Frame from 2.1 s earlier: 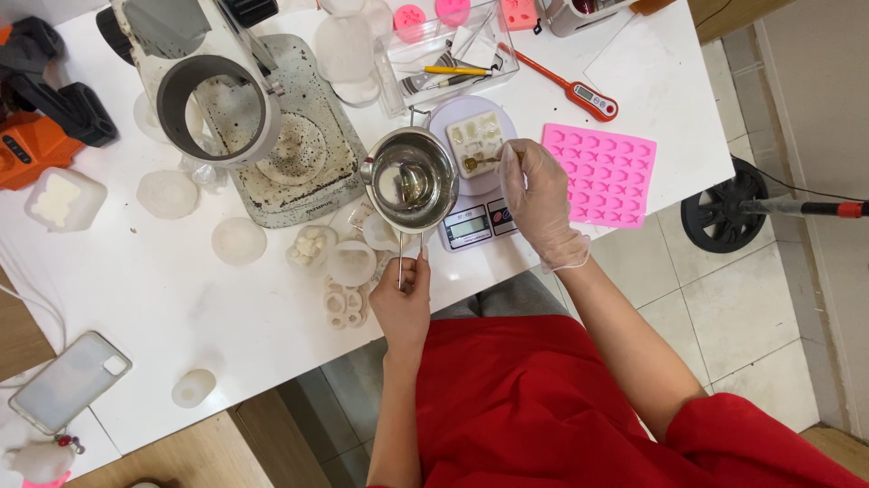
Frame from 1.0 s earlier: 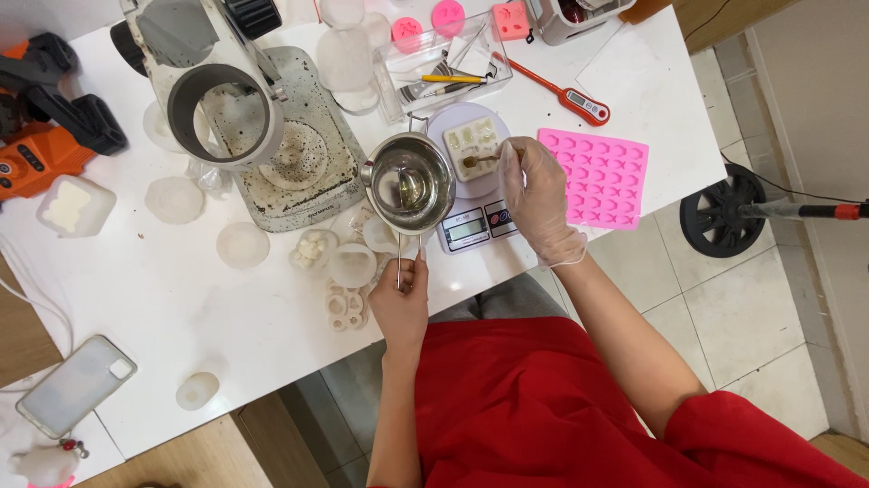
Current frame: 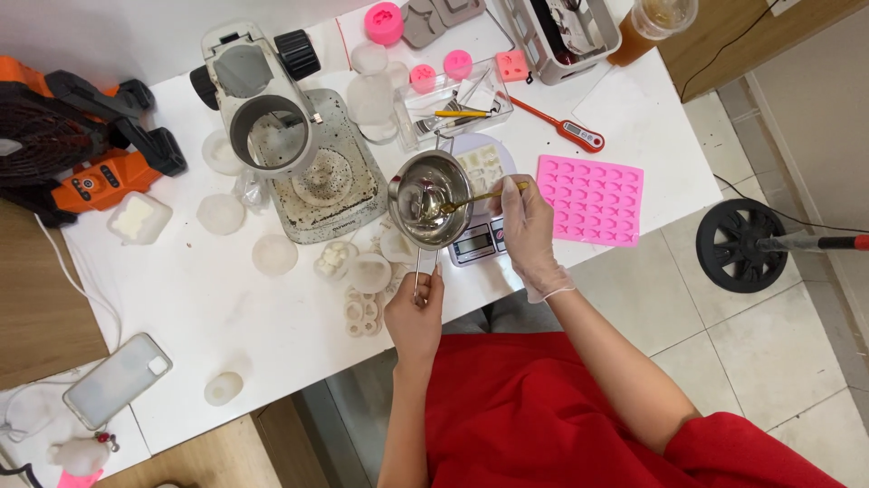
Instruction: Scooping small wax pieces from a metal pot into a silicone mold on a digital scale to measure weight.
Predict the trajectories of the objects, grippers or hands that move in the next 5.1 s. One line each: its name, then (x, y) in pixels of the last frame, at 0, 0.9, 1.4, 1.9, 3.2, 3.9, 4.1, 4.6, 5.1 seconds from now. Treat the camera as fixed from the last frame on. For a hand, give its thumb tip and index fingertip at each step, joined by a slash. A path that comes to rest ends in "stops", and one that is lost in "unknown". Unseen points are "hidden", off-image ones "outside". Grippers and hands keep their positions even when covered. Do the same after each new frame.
long gold spoon: (481, 197) (504, 183) (519, 174) (513, 175) (492, 180) (490, 180) (489, 181) (490, 181) (498, 186)
right hand: (507, 179)/(491, 190) (548, 162)/(529, 173) (560, 158)/(541, 167) (546, 157)/(529, 167) (505, 175)/(497, 184) (498, 179)/(493, 186) (500, 179)/(494, 186) (498, 179)/(493, 187) (531, 168)/(510, 180)

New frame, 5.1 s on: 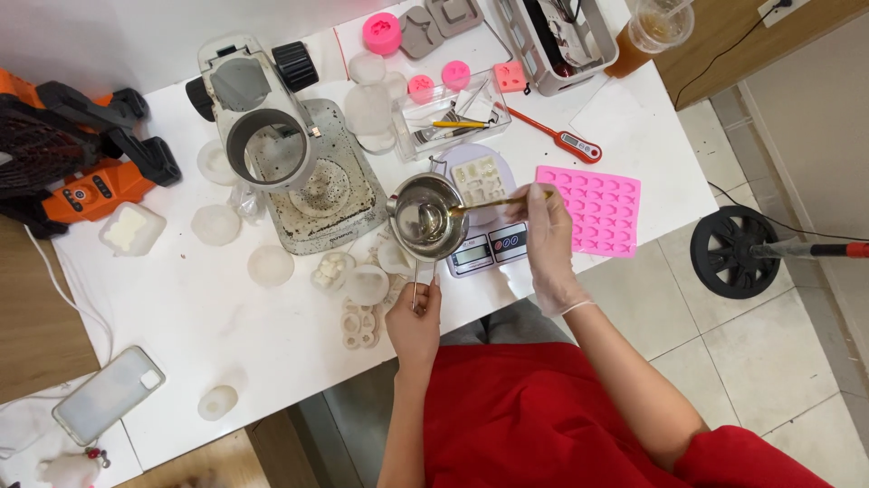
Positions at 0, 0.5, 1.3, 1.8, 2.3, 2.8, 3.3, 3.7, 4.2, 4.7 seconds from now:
small steel pot with wire handle: (429, 216) (446, 218) (464, 221) (439, 210) (442, 205) (431, 203) (424, 207) stops
long gold spoon: (502, 202) (496, 221) (503, 226) (488, 213) (504, 198) (525, 189) stops
left hand: (433, 286)/(438, 301) (445, 292)/(449, 309) (457, 293)/(457, 313) (448, 281)/(452, 299) (442, 275)/(447, 293) (436, 273)/(439, 287) (429, 275)/(434, 290) stops
right hand: (536, 185)/(514, 196) (532, 207)/(513, 216) (543, 209)/(523, 219) (540, 197)/(522, 206) (541, 181)/(522, 193) (565, 175)/(546, 182) (572, 180)/(555, 187) (567, 179)/(551, 187) stops

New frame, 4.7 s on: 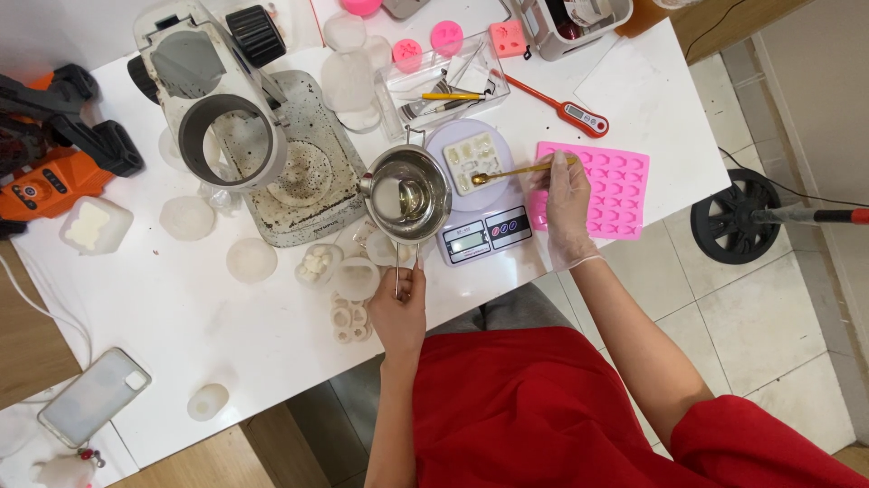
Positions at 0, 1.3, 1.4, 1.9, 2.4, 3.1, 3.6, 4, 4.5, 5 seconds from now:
long gold spoon: (519, 171) (520, 166) (520, 165) (503, 171) (504, 172) (494, 172) (488, 173) (488, 171) (497, 170) (496, 173)
right hand: (562, 153)/(544, 162) (558, 147)/(539, 157) (555, 147)/(537, 156) (527, 157)/(512, 166) (525, 161)/(512, 170) (508, 164)/(500, 171) (498, 160)/(494, 166) (500, 157)/(495, 163) (512, 157)/(503, 163) (514, 164)/(505, 172)

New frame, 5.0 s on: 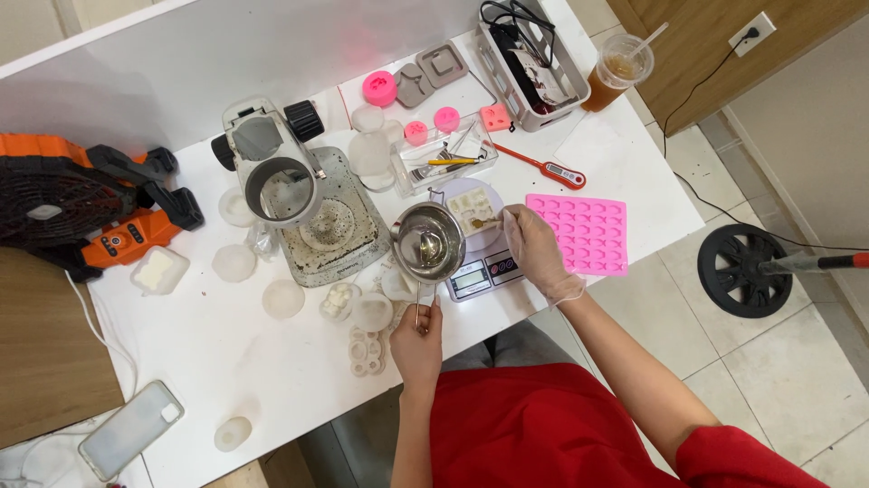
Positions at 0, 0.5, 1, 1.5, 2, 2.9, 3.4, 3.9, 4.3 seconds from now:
small steel pot with wire handle: (428, 243) (438, 241) (457, 239) (462, 239) (449, 239) (439, 233) (432, 234) stops
long gold spoon: (492, 221) (507, 224) (501, 237) (501, 238) (497, 236) (508, 220) (521, 219) stops
left hand: (434, 307)/(438, 322) (442, 306)/(446, 322) (455, 308)/(455, 325) (459, 306)/(456, 324) (449, 307)/(453, 322) (442, 300)/(445, 312) stops
right hand: (506, 212)/(500, 220) (541, 207)/(523, 217) (530, 218)/(513, 230) (533, 217)/(516, 230) (534, 213)/(517, 227) (541, 199)/(525, 210) (556, 200)/(543, 209) stops

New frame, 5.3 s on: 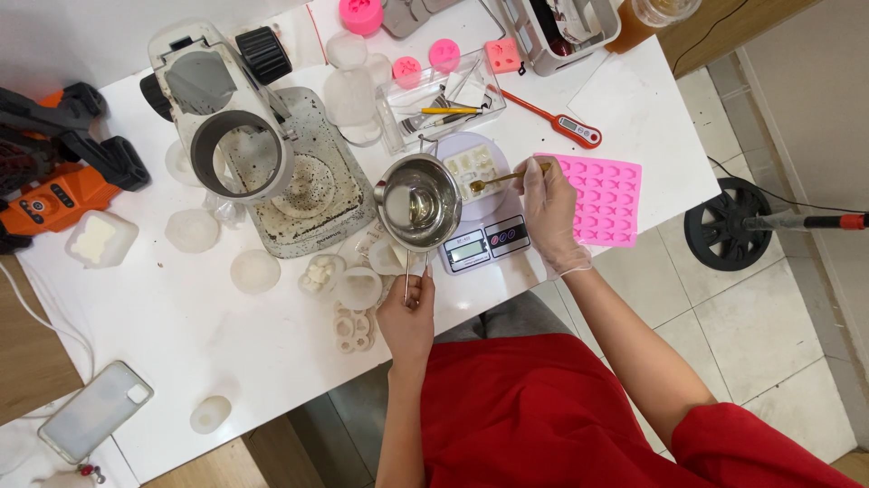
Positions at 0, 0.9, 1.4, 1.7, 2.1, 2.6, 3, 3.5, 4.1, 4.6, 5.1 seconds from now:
small steel pot with wire handle: (418, 201) (418, 203) (416, 205) (412, 205) (414, 203) (411, 205) (411, 207) (412, 207) (429, 204) (443, 197) (462, 197)
long gold spoon: (508, 178) (487, 185) (490, 187) (488, 184) (485, 182) (487, 180) (486, 185) (489, 182) (510, 184) (499, 200) (510, 205)
left hand: (425, 275)/(429, 291) (427, 278)/(431, 293) (422, 280)/(426, 296) (420, 280)/(424, 296) (420, 279)/(425, 295) (419, 280)/(422, 297) (418, 281)/(422, 297) (418, 282)/(422, 298) (433, 282)/(436, 298) (446, 281)/(441, 297) (459, 282)/(452, 300)
right hand: (532, 159)/(517, 170) (495, 172)/(492, 173) (502, 172)/(496, 184) (502, 170)/(496, 182) (496, 168)/(492, 178) (500, 163)/(494, 172) (499, 168)/(494, 178) (502, 168)/(495, 177) (553, 161)/(529, 173) (536, 191)/(516, 194) (552, 194)/(531, 199)

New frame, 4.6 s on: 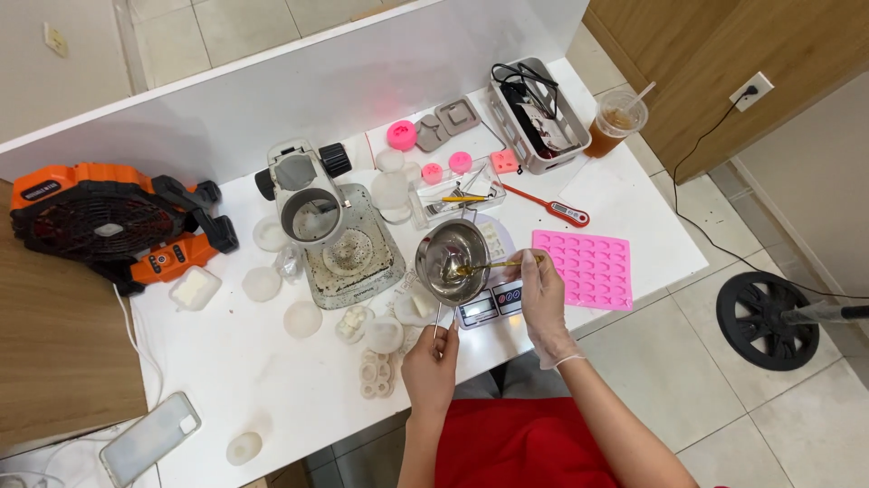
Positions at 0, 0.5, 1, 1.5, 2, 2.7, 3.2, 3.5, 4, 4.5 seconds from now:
small steel pot with wire handle: (452, 262) (466, 260) (473, 256) (467, 257) (449, 258) (434, 250) stops
long gold spoon: (497, 264) (506, 268) (511, 265) (509, 263) (499, 260) (515, 253) (517, 251) (516, 252) (516, 248) (510, 245)
left hand: (455, 331)/(451, 346) (465, 332)/(459, 347) (470, 325)/(462, 343) (466, 324)/(461, 342) (451, 321)/(448, 334) (436, 309)/(438, 325) stops
right hand: (525, 256)/(511, 259) (538, 258)/(523, 262) (549, 251)/(530, 258) (549, 245)/(528, 254) (535, 240)/(519, 250) (549, 235)/(535, 244) (547, 235)/(534, 244) (548, 235)/(535, 244) (544, 232)/(531, 241) (535, 228)/(522, 238)

